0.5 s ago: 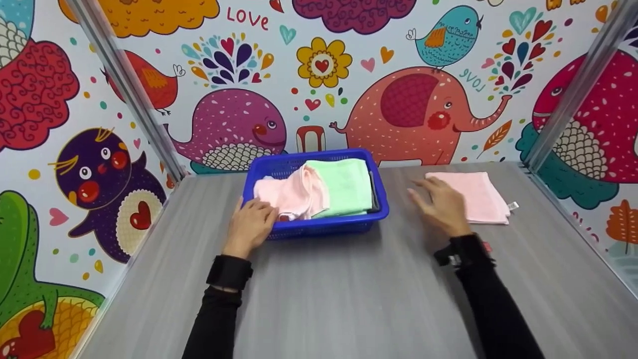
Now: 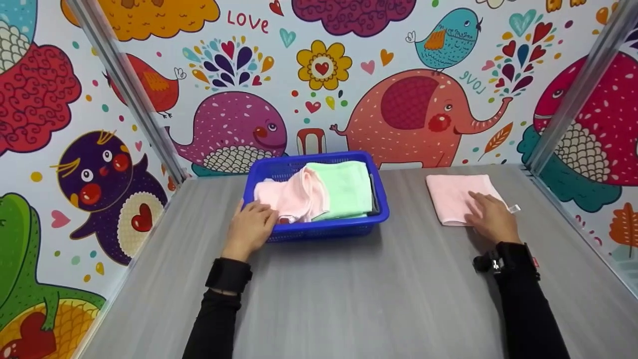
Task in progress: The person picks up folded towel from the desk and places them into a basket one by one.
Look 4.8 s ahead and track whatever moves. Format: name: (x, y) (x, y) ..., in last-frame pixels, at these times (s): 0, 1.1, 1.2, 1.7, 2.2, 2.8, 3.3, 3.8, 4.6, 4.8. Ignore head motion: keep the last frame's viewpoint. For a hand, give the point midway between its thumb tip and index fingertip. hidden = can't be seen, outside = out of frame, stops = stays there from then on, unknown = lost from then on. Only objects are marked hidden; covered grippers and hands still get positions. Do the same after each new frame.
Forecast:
folded pink towel: (464, 199) (433, 205) (427, 206) (419, 209) (419, 229) (430, 262) (434, 267) (410, 272) (375, 276) (377, 279)
left hand: (277, 218) (277, 217) (277, 217) (276, 217) (276, 216) (276, 216) (277, 216) (277, 214) (356, 276) (360, 284)
right hand: (467, 209) (427, 222) (421, 222) (412, 224) (415, 243) (428, 278) (450, 253) (427, 260) (392, 265) (389, 265)

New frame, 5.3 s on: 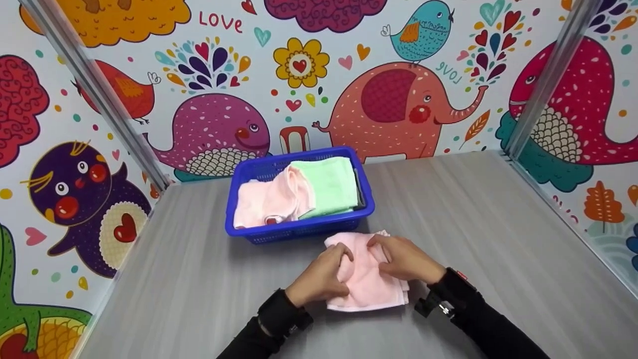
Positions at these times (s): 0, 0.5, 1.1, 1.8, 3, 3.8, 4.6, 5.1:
folded pink towel: (365, 271) (365, 256) (337, 236) (300, 207) (265, 196) (265, 196) (264, 199) hidden
left hand: (347, 280) (344, 268) (318, 246) (283, 220) (246, 210) (249, 217) (249, 217) unknown
right hand: (376, 261) (377, 251) (350, 231) (313, 207) (282, 197) stops

